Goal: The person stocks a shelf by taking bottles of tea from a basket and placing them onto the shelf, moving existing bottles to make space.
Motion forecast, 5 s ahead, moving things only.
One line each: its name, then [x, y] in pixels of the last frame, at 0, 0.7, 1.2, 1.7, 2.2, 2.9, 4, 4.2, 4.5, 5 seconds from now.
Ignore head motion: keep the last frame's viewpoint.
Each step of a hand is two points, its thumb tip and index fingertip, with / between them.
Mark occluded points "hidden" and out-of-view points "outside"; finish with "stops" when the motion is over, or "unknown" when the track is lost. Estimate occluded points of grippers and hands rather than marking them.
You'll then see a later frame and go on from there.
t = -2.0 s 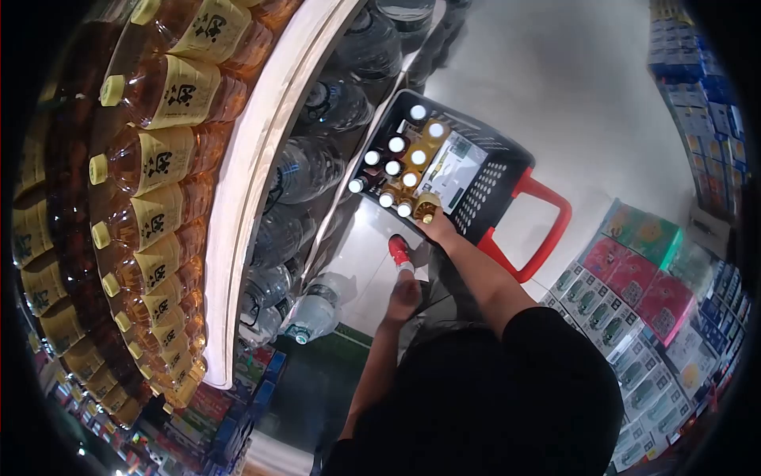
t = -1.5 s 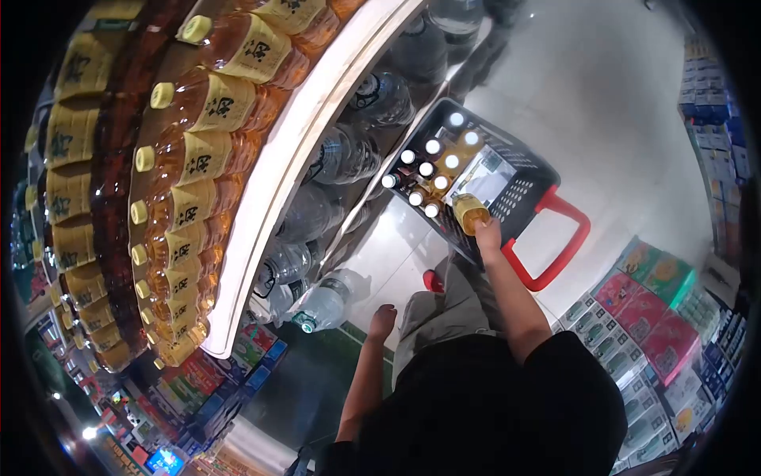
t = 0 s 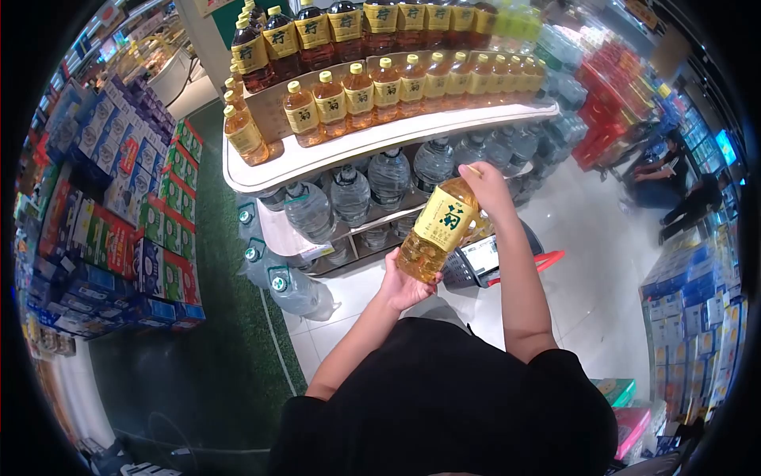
amber tea bottle with yellow label and cap: [440, 226] [394, 179] [303, 140] [273, 132] [271, 125] stops
black shopping basket with red handle: [485, 256] [485, 256] [485, 256] [485, 256] [485, 256] [485, 256] [485, 256] [485, 256] [485, 241] [486, 240]
left hand: [398, 246]/[437, 250] [368, 192]/[393, 184] [284, 174]/[307, 168] [256, 158]/[280, 161] [253, 149]/[278, 154] [305, 178]/[314, 177] [365, 233]/[366, 237] [393, 223]/[392, 228] [485, 227]/[481, 232] [543, 279]/[537, 275]
right hand: [461, 167]/[464, 176] [393, 138]/[399, 131] [293, 115]/[298, 105] [257, 112]/[265, 105] [257, 105]/[264, 97] [369, 200]/[369, 201] [549, 270]/[555, 257] [560, 253]/[562, 243] [549, 248]/[550, 250] [551, 256]/[552, 261]

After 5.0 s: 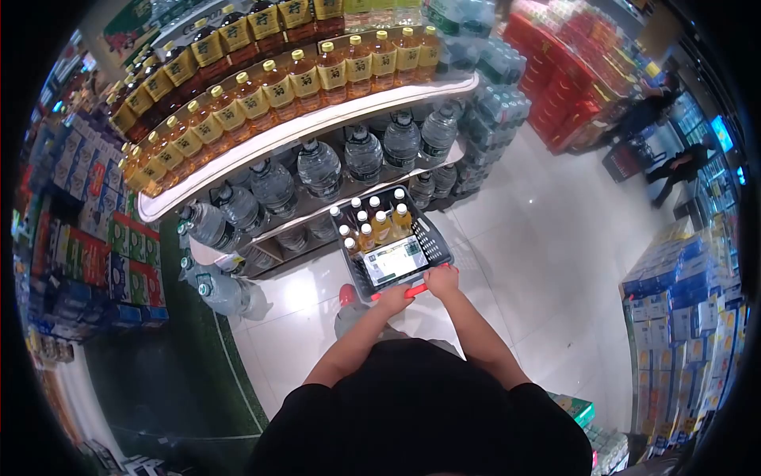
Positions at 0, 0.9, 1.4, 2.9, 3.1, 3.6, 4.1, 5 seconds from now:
black shopping basket with red handle: [390, 244] [406, 272] [407, 273] [466, 231] [479, 227] [508, 216] [513, 212] [510, 209]
left hand: [414, 300]/[410, 294] [389, 337]/[382, 330] [383, 330]/[378, 323] [440, 220]/[439, 218] [461, 209]/[463, 202] [490, 202]/[500, 184] [559, 110]/[558, 118] [447, 98]/[441, 93]
right hand: [426, 273]/[433, 277] [399, 338]/[410, 340] [394, 334]/[404, 333] [448, 233]/[453, 238] [467, 223]/[471, 228] [501, 207]/[505, 213] stops

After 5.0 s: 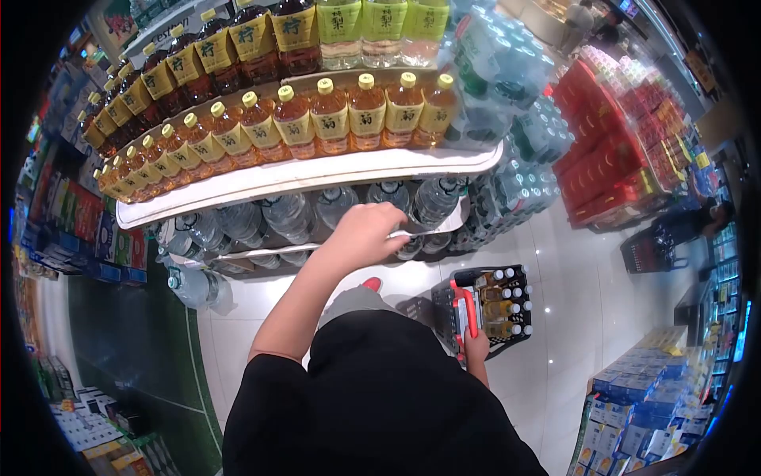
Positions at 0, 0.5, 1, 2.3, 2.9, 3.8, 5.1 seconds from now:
black shopping basket with red handle: [487, 309] [474, 290] [465, 281] [470, 281] stops
left hand: [402, 239]/[400, 224] [354, 111]/[361, 77] [361, 103]/[374, 81] [436, 89]/[447, 71] [439, 94]/[451, 79] outside outside

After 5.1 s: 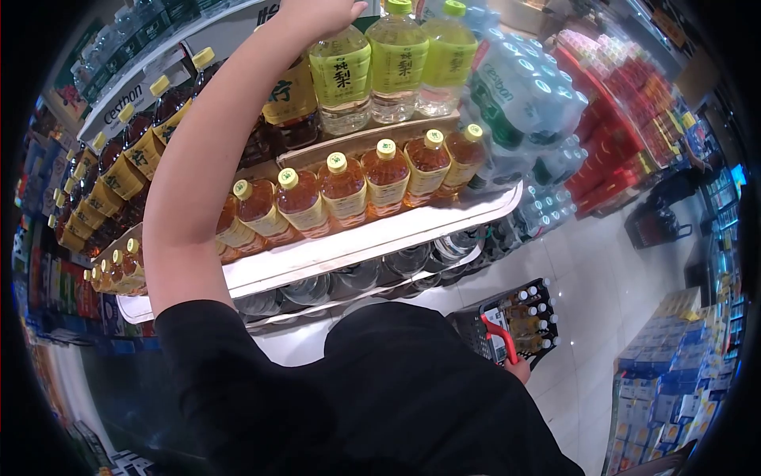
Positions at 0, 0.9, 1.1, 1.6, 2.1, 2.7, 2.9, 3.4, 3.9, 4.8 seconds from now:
black shopping basket with red handle: [509, 326] [501, 330] [501, 330] [501, 330] [501, 330] [501, 330] [501, 330] [499, 353] [494, 365] [445, 388]
left hand: [363, 7]/[333, 13] [351, 6]/[316, 18] [314, 23]/[281, 29] [290, 34]/[270, 30] [288, 32]/[269, 29] [347, 290]/[345, 282] [327, 336]/[325, 336] [323, 400]/[320, 401] [321, 429]/[317, 429] [285, 427]/[282, 423]
right hand: [508, 360]/[513, 360] [515, 339]/[528, 330] [519, 251]/[524, 239] [320, 17]/outside [322, 29]/[319, 12] [396, 277]/[391, 276] [443, 326]/[441, 325] [506, 351]/[514, 346] [501, 349]/[507, 348] [455, 417]/[464, 416]

